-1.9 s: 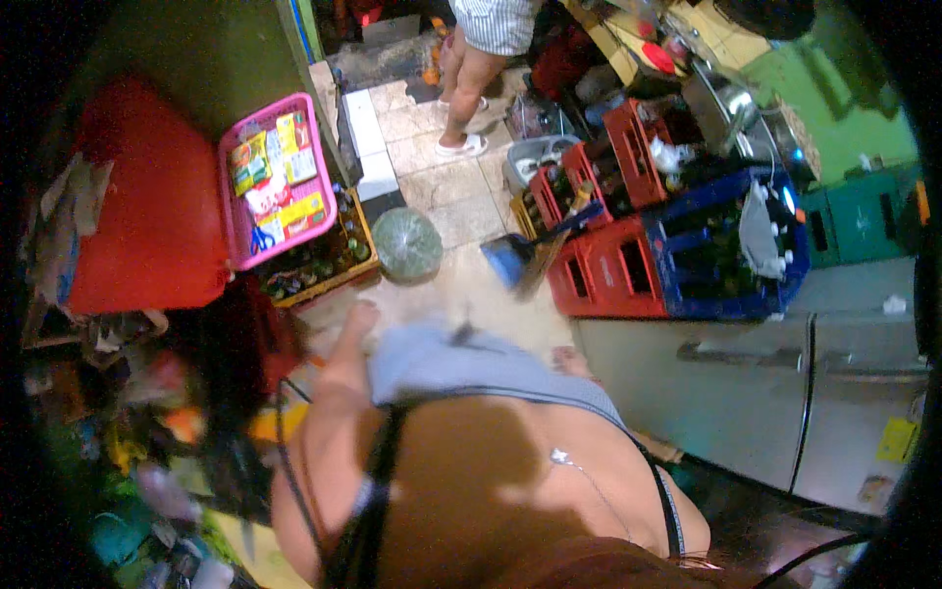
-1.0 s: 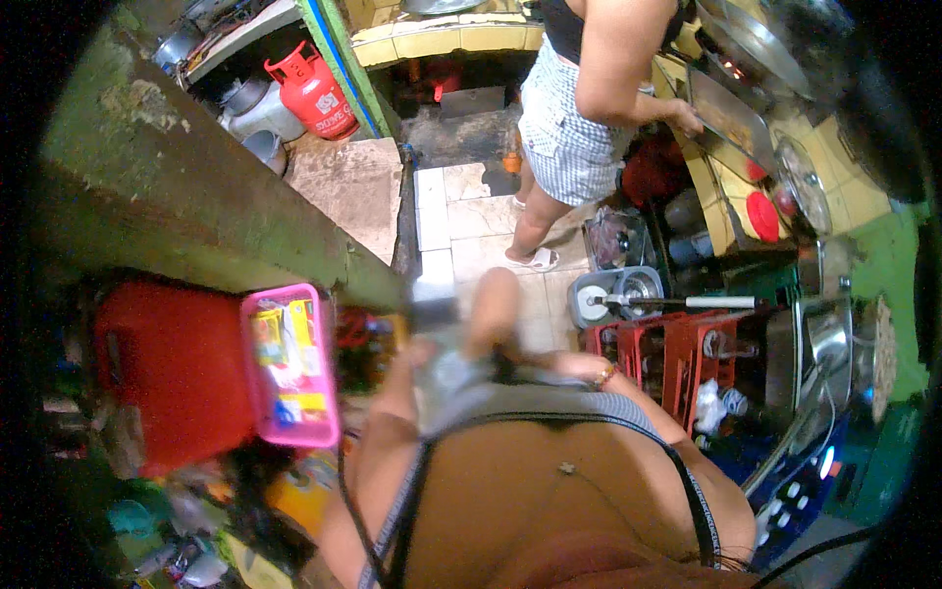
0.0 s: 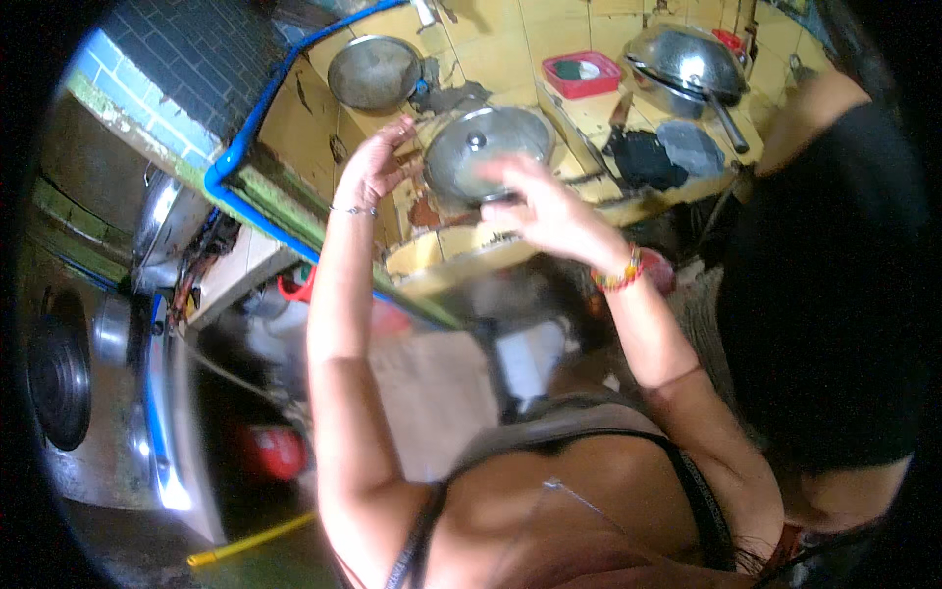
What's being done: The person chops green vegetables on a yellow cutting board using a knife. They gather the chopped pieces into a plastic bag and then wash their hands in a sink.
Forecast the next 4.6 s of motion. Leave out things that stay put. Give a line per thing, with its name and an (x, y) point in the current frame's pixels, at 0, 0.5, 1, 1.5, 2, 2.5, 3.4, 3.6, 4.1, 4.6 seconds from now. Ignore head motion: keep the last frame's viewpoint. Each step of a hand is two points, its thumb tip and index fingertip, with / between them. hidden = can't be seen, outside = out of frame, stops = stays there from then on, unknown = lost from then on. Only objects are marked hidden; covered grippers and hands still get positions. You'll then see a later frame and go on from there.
left hand: (408, 120)/(415, 121) (476, 121)/(480, 132) (498, 121)/(502, 121) (500, 153)/(499, 146) (495, 127)/(492, 135) (513, 143)/(509, 152) (498, 114)/(515, 122) (502, 121)/(509, 131) (523, 112)/(515, 121) (497, 110)/(509, 118)
right hand: (489, 218)/(485, 179) (390, 6)/outside outside (457, 141)/(480, 125) (526, 104)/(545, 94) (574, 90)/(600, 87) (509, 108)/(496, 127) (498, 107)/(491, 125) (506, 91)/(466, 110) (499, 106)/(477, 113)

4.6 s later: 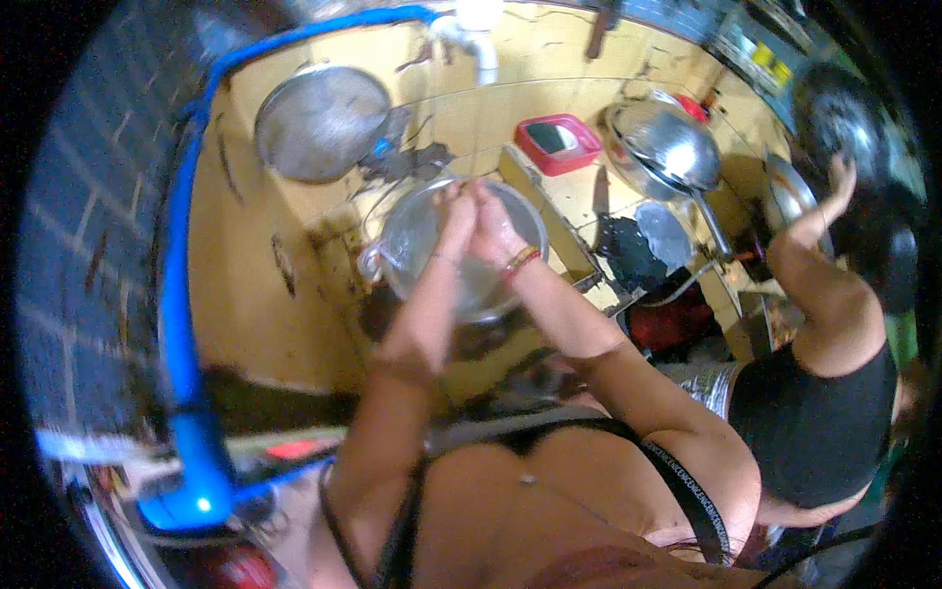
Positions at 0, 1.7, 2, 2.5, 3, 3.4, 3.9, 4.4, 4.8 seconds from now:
left hand: (466, 179)/(474, 187) (458, 201)/(470, 203) (459, 198)/(460, 199) (485, 173)/(484, 178) (481, 188)/(486, 197) (488, 209)/(486, 216) (488, 200)/(500, 211) (437, 220)/(440, 242) (456, 219)/(458, 235)
right hand: (478, 179)/(446, 185) (481, 190)/(452, 206) (489, 175)/(458, 185) (494, 175)/(475, 172) (459, 196)/(457, 195) (465, 187)/(451, 201) (505, 184)/(491, 193) (528, 149)/(550, 154) (530, 150)/(539, 142)

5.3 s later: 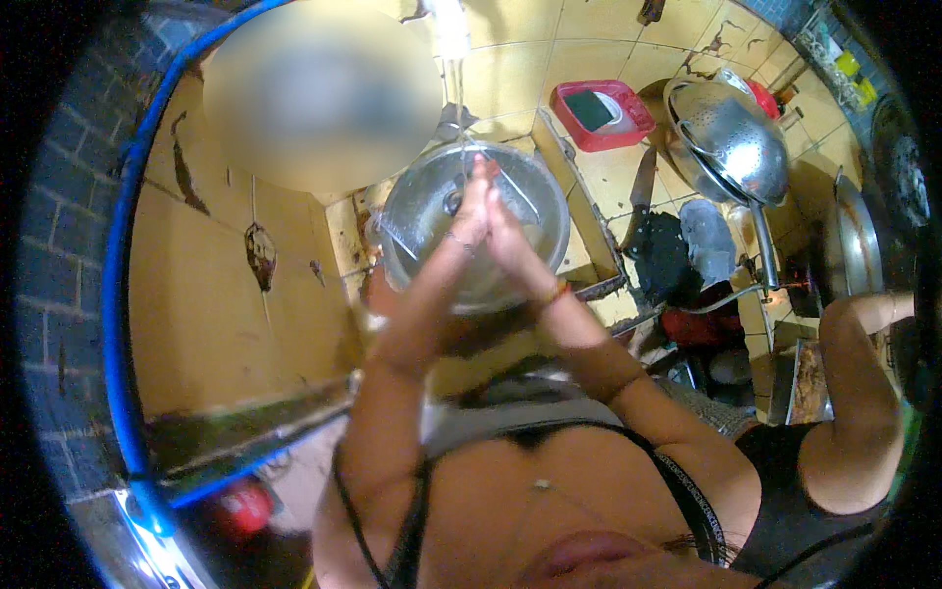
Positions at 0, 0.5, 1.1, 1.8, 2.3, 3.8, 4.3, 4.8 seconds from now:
left hand: (475, 161)/(491, 163) (503, 186)/(507, 188) (522, 159)/(520, 166) (507, 175)/(500, 187) (499, 189)/(467, 164) (514, 179)/(503, 168) (485, 189)/(474, 178) (499, 169)/(503, 168)
right hand: (493, 186)/(465, 192) (531, 157)/(484, 154) (506, 178)/(511, 168) (533, 164)/(478, 156) (533, 167)/(476, 153) (475, 180)/(455, 182) (506, 172)/(467, 158) (486, 165)/(496, 159)

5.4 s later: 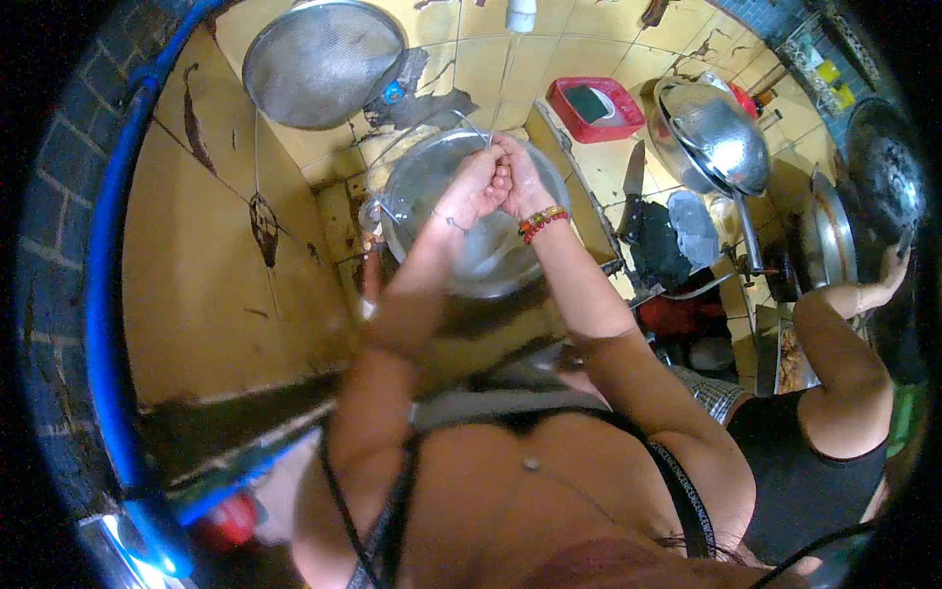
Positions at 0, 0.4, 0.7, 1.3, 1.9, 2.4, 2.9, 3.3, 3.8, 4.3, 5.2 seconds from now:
left hand: (499, 144)/(499, 158) (518, 169)/(508, 178) (513, 161)/(506, 167) (511, 160)/(490, 138) (502, 179)/(500, 180) (499, 145)/(504, 152) (481, 156)/(487, 136) (478, 143)/(468, 131) (487, 150)/(498, 164) (510, 137)/(503, 139) (444, 201)/(459, 184)
right hand: (494, 135)/(486, 149) (449, 199)/(451, 192) (468, 177)/(456, 164) (526, 146)/(498, 129) (468, 165)/(476, 157) (507, 160)/(483, 162) (507, 152)/(480, 133) (486, 139)/(471, 150) (487, 139)/(475, 155) (465, 183)/(458, 190) outside

